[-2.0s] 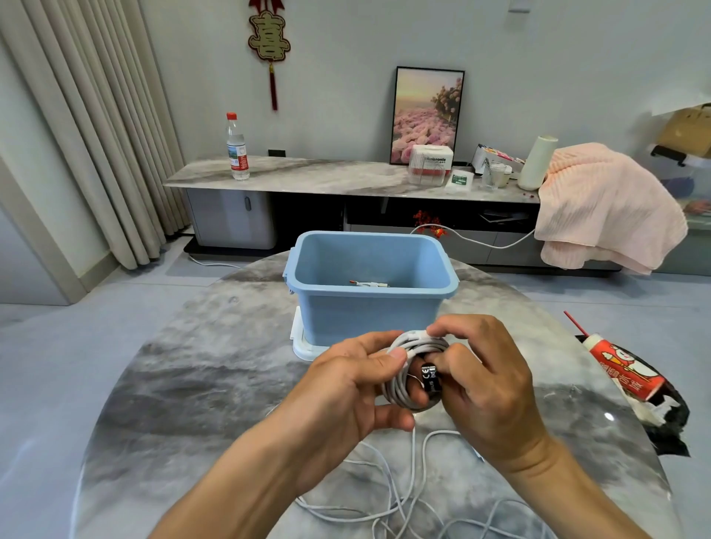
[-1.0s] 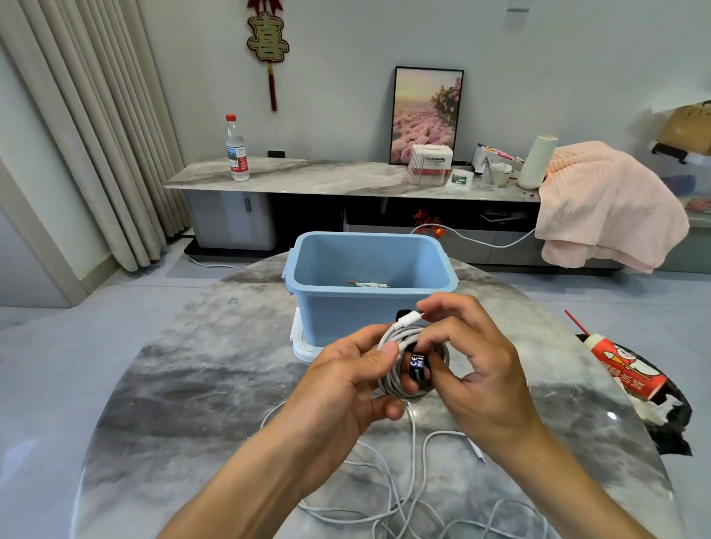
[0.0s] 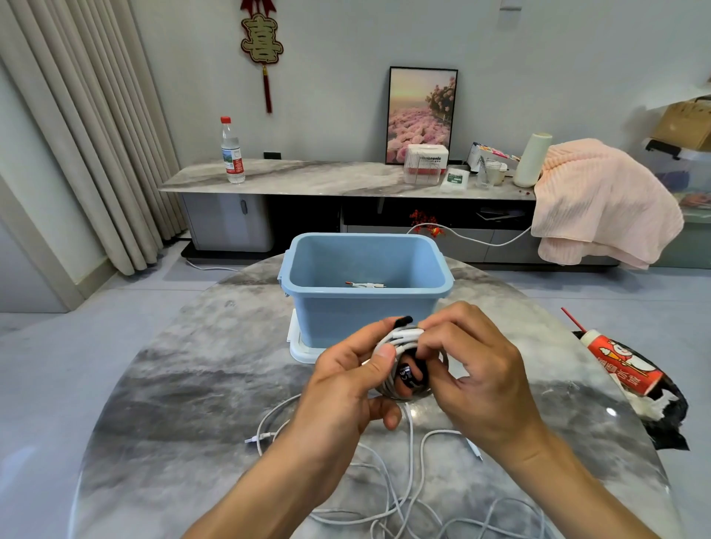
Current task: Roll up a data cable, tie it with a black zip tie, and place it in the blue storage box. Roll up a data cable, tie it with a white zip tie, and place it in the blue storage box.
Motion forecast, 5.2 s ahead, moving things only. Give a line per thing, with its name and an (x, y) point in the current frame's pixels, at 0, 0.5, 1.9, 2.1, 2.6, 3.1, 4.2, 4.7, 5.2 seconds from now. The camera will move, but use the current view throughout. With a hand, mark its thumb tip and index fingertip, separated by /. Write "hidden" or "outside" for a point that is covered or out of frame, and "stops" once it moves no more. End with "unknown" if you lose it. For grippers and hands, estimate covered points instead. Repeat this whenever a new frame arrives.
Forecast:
white data cable with black tie: (402, 362) (396, 370) (420, 402) (417, 401) (423, 407) (416, 413) (389, 354) (407, 286) (407, 286)
black cable tie: (410, 373) (411, 363) (427, 356) (425, 361) (428, 384) (427, 395) (396, 322) hidden hidden
long white data cable: (391, 489) (391, 489) (391, 489) (391, 489) (391, 489) (391, 489) (391, 489) (391, 489) (341, 474)
left hand: (411, 356)/(420, 327) (386, 348)/(402, 336) (408, 374)/(413, 369) (407, 374)/(415, 368) (410, 382)/(419, 379) (409, 388)/(419, 384) (354, 310)/(365, 328) (315, 294)/(323, 296) (324, 312)/(332, 307)
right hand: (430, 343)/(427, 353) (417, 362)/(415, 363) (416, 354)/(428, 352) (420, 353)/(420, 353) (410, 361)/(417, 349) (414, 366)/(405, 395) (412, 350)/(402, 332) (400, 311)/(397, 323) (353, 427)/(364, 442)

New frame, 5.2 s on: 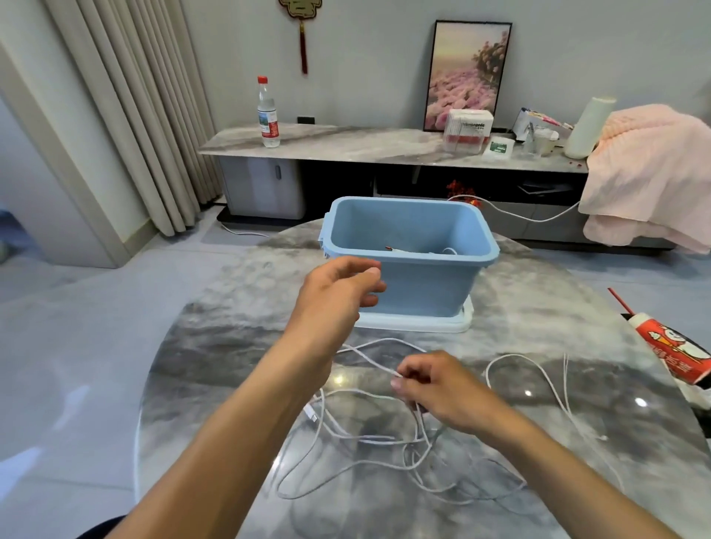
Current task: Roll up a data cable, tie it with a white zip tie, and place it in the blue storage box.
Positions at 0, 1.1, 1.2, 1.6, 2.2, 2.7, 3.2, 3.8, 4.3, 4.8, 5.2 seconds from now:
long white data cable: (389, 422) (457, 338) (455, 360) (467, 391) (480, 311) (544, 339) (533, 335) (512, 287) (399, 316) (484, 308) (496, 303)
thin white data cable: (444, 461) (444, 461) (444, 461) (444, 461) (453, 375) (447, 380) stops
left hand: (374, 270)/(381, 265) (408, 261)/(427, 257) (428, 272)/(447, 267) (431, 303)/(454, 334) (408, 361)/(389, 362) (446, 313)/(435, 275) (411, 261)/(418, 292) (465, 301)/(457, 352) (351, 235)/(377, 249) (447, 286)/(426, 340) (409, 272)/(392, 306)
right hand: (392, 386)/(403, 400) (501, 352)/(492, 369) (485, 329)/(465, 328) (425, 317)/(406, 334) (602, 226)/(593, 239) (643, 243)/(608, 270) (606, 265)/(605, 246) (493, 256)/(471, 279) (379, 345)/(372, 356) (442, 326)/(444, 324) (460, 280)/(448, 291)

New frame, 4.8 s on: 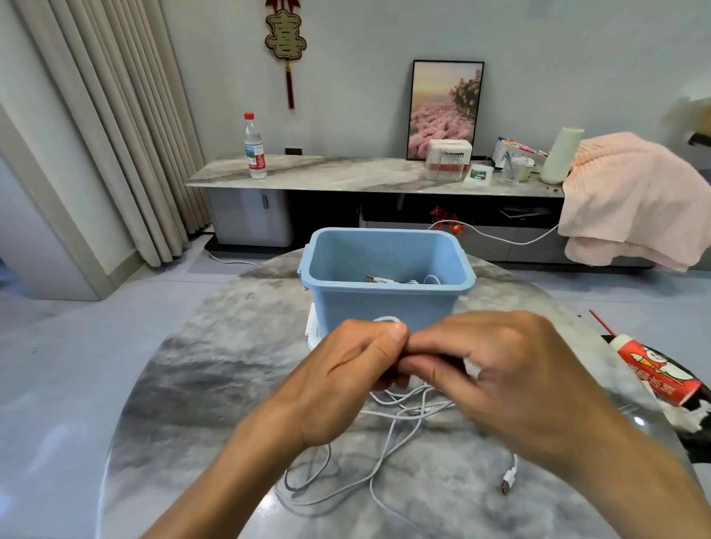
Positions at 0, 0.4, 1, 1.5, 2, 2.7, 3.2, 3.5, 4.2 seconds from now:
long white data cable: (400, 372) (407, 368) (357, 366) (421, 370) (371, 340) (387, 330) (376, 320) (349, 335) (393, 333)
left hand: (408, 325)/(390, 381) (369, 313)/(351, 349) (360, 309)/(372, 335) (409, 356)/(369, 377) (329, 289)/(317, 315) (397, 338)/(367, 375) (355, 292)/(347, 321) (315, 282)/(316, 299) (418, 335)/(388, 387)
right hand: (401, 368)/(406, 364) (422, 317)/(413, 329) (360, 393)/(365, 396) (421, 357)/(442, 353) (389, 347)/(386, 382) (429, 351)/(441, 356) (393, 331)/(386, 378) (361, 360)/(343, 387) (408, 374)/(410, 379)

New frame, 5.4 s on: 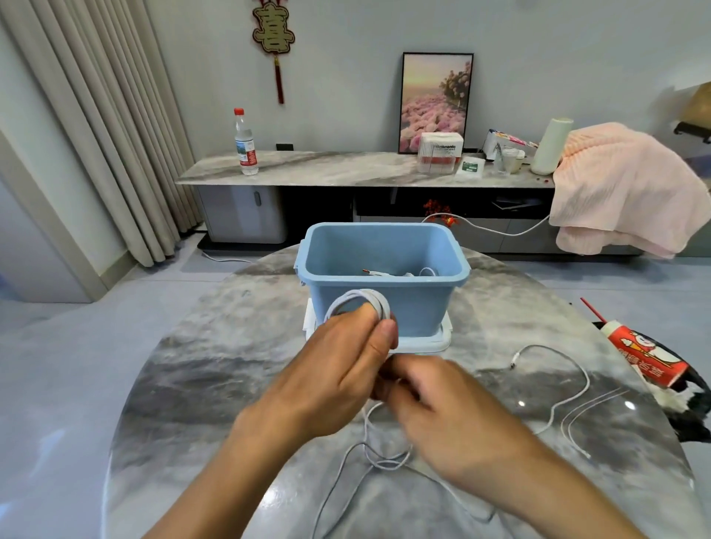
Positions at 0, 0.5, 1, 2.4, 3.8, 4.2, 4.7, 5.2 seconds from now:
long white data cable: (364, 302) (419, 353) (328, 315) (397, 334) (375, 313) (351, 289) (394, 353) (392, 346)
left hand: (388, 317)/(377, 348) (415, 319)/(381, 375) (315, 265)/(336, 299) (413, 341)/(391, 379) (357, 296)/(360, 335) (371, 303)/(374, 337) (401, 314)/(391, 381) (374, 284)/(386, 387)
right hand: (373, 373)/(373, 384) (436, 333)/(466, 349) (356, 390)/(337, 402) (400, 397)/(415, 387) (408, 312)/(405, 342) (346, 395)/(349, 401) (404, 343)/(415, 331) (393, 334)/(390, 345)

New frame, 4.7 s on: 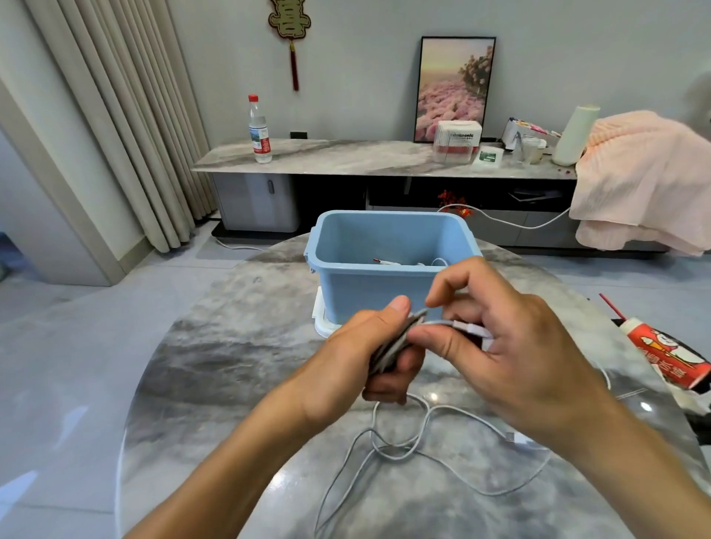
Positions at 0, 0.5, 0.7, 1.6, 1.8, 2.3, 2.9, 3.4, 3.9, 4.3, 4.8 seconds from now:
long white data cable: (400, 339) (398, 333) (390, 352) (401, 346) (409, 355) (404, 351) (394, 342) (383, 330) (385, 329) (389, 329) (413, 337)
white zip tie: (628, 393) (628, 393) (628, 393) (628, 393) (628, 393) (608, 397) (598, 398) (527, 295) (465, 362) (443, 327) (430, 295)
left hand: (409, 300)/(397, 367) (382, 269)/(391, 374) (351, 262)/(380, 332) (412, 378)/(447, 303) (411, 380)/(442, 317) (407, 369)/(437, 316) (396, 359)/(421, 307) (385, 349)/(408, 293) (386, 350)/(413, 292) (391, 353)/(424, 291) (412, 370)/(457, 304)
right hand: (410, 328)/(423, 317) (400, 320)/(397, 332) (396, 319)/(402, 329) (435, 308)/(426, 331) (444, 309)/(465, 351) (597, 447)/(605, 451) (609, 433)/(610, 432) (602, 316)/(600, 306) (533, 349)/(526, 341) (473, 333)/(464, 330) (455, 300)/(484, 262)

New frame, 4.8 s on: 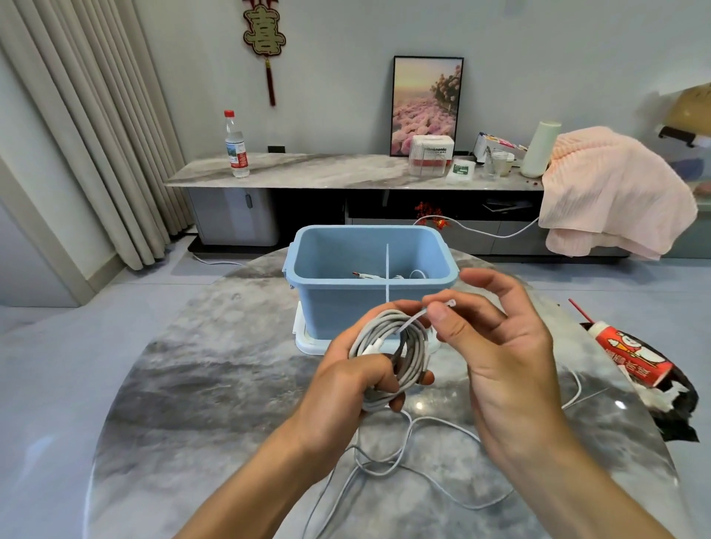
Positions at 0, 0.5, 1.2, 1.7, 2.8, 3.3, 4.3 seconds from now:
long white data cable: (390, 353) (379, 343) (407, 365) (379, 353) (376, 339) (376, 337) (377, 347)
white zip tie: (400, 317) (373, 307) (445, 314) (418, 331) (417, 312) (425, 310) (420, 304)
left hand: (390, 386)/(431, 319) (395, 378)/(418, 321) (409, 408)/(430, 315) (390, 385)/(415, 311) (380, 376)/(409, 303) (379, 374)/(415, 305) (389, 385)/(427, 319)
right hand: (428, 315)/(455, 278) (400, 330)/(388, 340) (439, 319)/(420, 320) (438, 306)/(427, 318) (455, 301)/(424, 313) (450, 309)/(418, 337) (417, 311)/(386, 335)

